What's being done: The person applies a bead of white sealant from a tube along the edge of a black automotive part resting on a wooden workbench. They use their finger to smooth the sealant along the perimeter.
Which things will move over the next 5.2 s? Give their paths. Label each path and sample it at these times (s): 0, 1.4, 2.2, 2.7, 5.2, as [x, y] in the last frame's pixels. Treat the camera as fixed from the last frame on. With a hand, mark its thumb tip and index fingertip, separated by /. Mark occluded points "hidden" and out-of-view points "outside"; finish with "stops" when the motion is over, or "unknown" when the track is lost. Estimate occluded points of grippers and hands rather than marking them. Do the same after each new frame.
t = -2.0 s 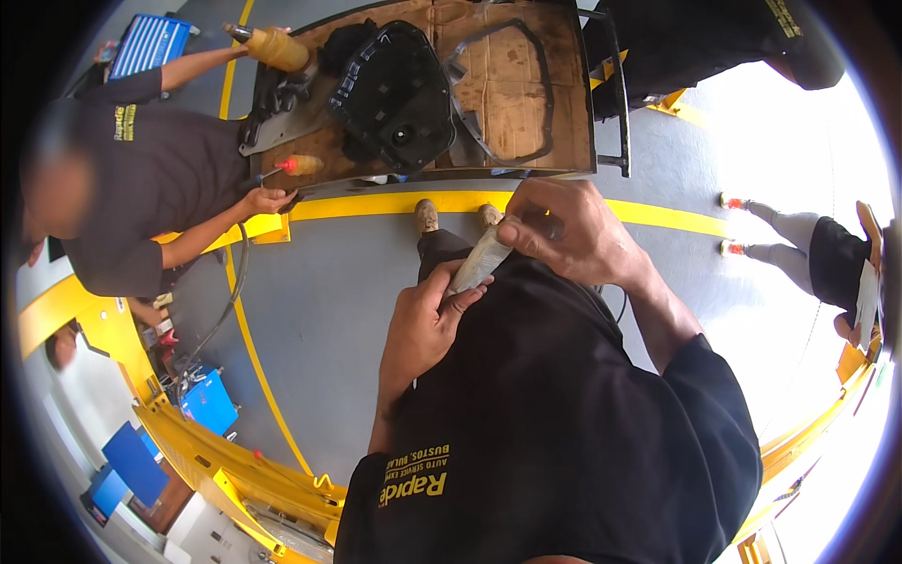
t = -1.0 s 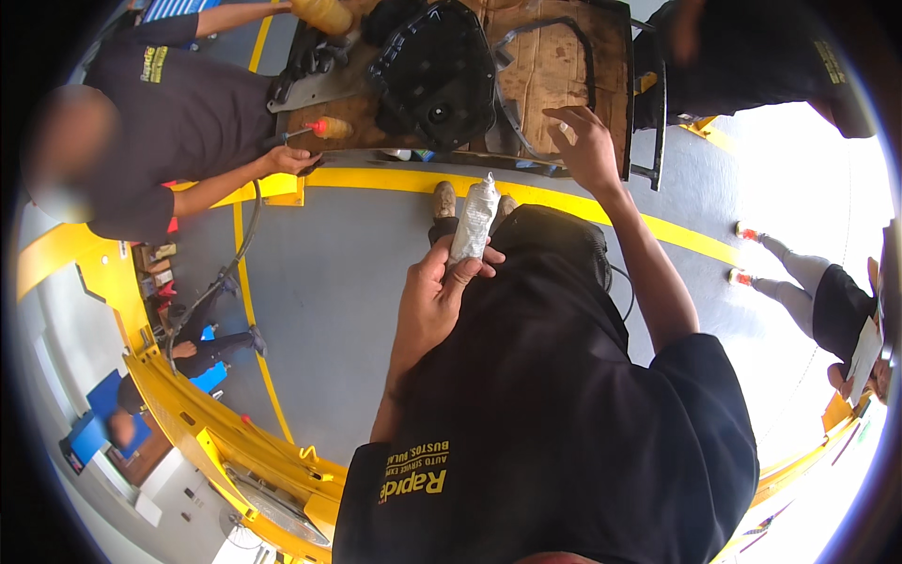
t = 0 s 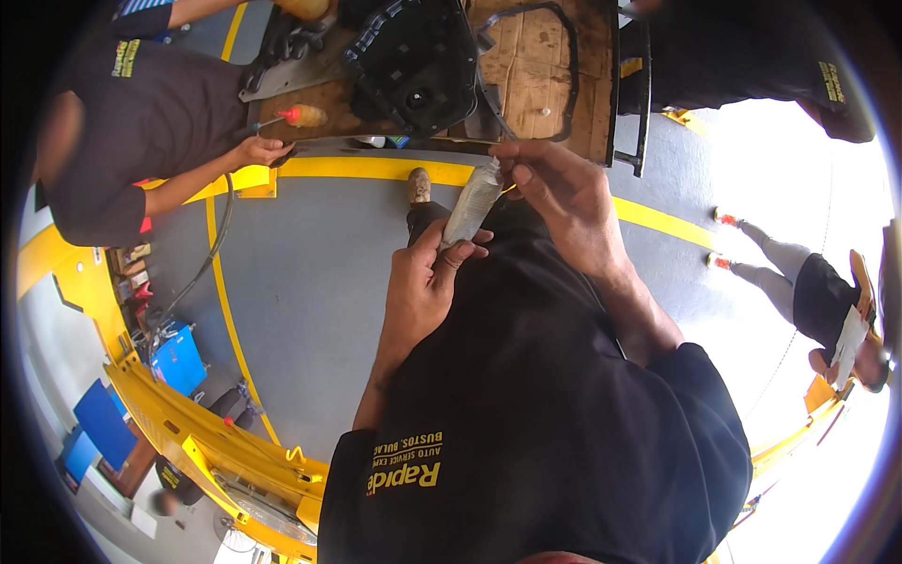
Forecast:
silver sealant tube: [472, 206] [409, 220] [407, 222] [400, 220] [386, 232]
left hand: [471, 238]/[476, 224] [420, 246]/[428, 234] [419, 247]/[427, 232] [410, 243]/[418, 226] [405, 256]/[399, 224]
right hand: [519, 170]/[500, 151] [495, 110]/[472, 94] [496, 129]/[469, 105] [497, 132]/[472, 106] [502, 121]/[474, 97]

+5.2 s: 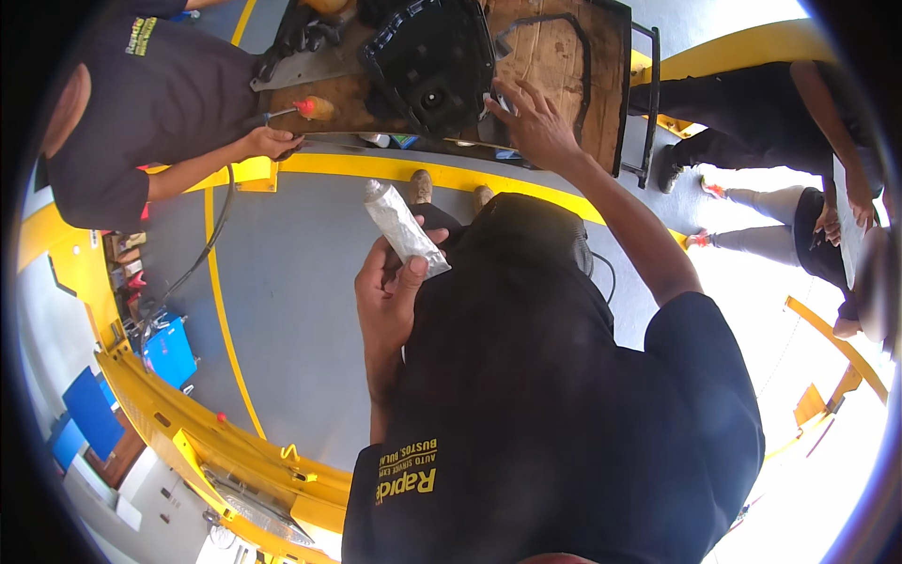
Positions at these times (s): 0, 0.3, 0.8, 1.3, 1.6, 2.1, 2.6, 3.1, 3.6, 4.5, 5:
silver sealant tube: [404, 230] [405, 228] [393, 220] [404, 221] [405, 206] [370, 170] [345, 169] [342, 171] [343, 161] [354, 159] [372, 157]
left hand: [424, 255]/[417, 223] [422, 248]/[415, 217] [402, 240]/[402, 208] [431, 240]/[422, 212] [427, 231]/[423, 203] [382, 201]/[390, 173] [352, 198]/[364, 173] [347, 202]/[361, 175] [346, 193]/[363, 166] [357, 190]/[372, 160] [370, 187]/[387, 170]
right hand: [516, 130]/[490, 103] [513, 139]/[489, 111] [516, 143]/[492, 113] [515, 145]/[490, 118] [514, 145]/[489, 118] [517, 131]/[491, 102] [520, 137]/[497, 107] [520, 131]/[500, 101] [520, 151]/[500, 119] [517, 152]/[496, 127] [482, 149]/[471, 114]

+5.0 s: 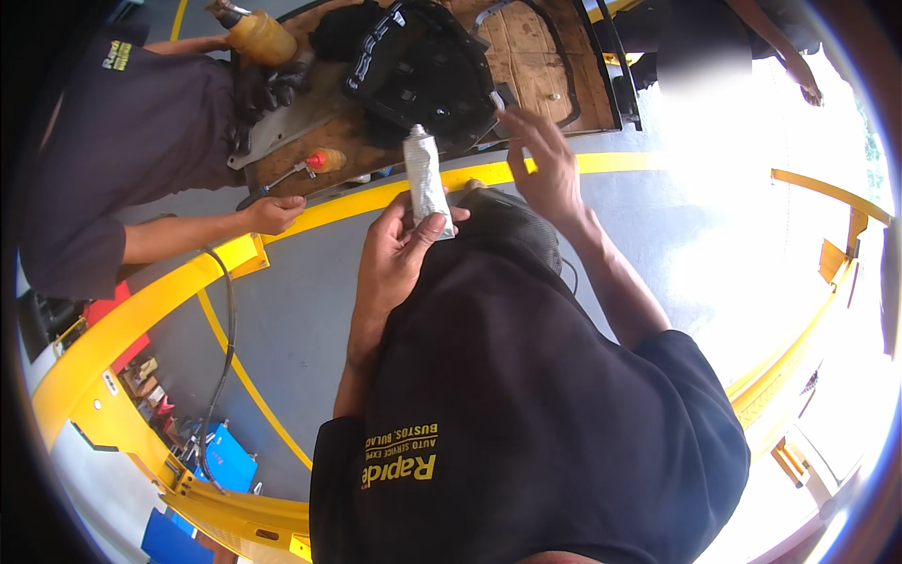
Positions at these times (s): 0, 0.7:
silver sealant tube: [427, 183] [486, 174]
left hand: [443, 214]/[442, 192] [498, 200]/[493, 194]
right hand: [516, 145]/[500, 115] [490, 191]/[468, 163]

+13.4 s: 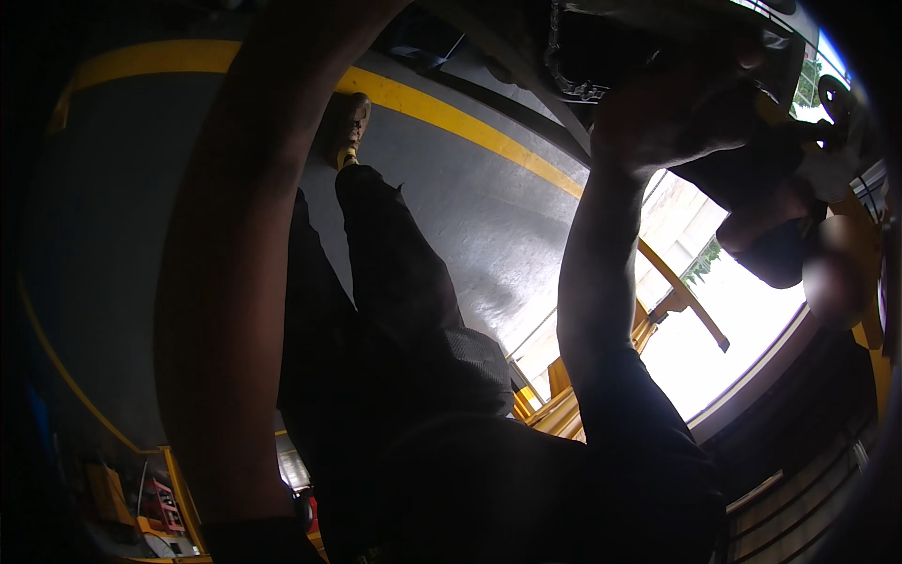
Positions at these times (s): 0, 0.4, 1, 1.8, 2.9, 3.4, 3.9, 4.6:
right hand: [790, 58]/outside [808, 57]/outside unknown

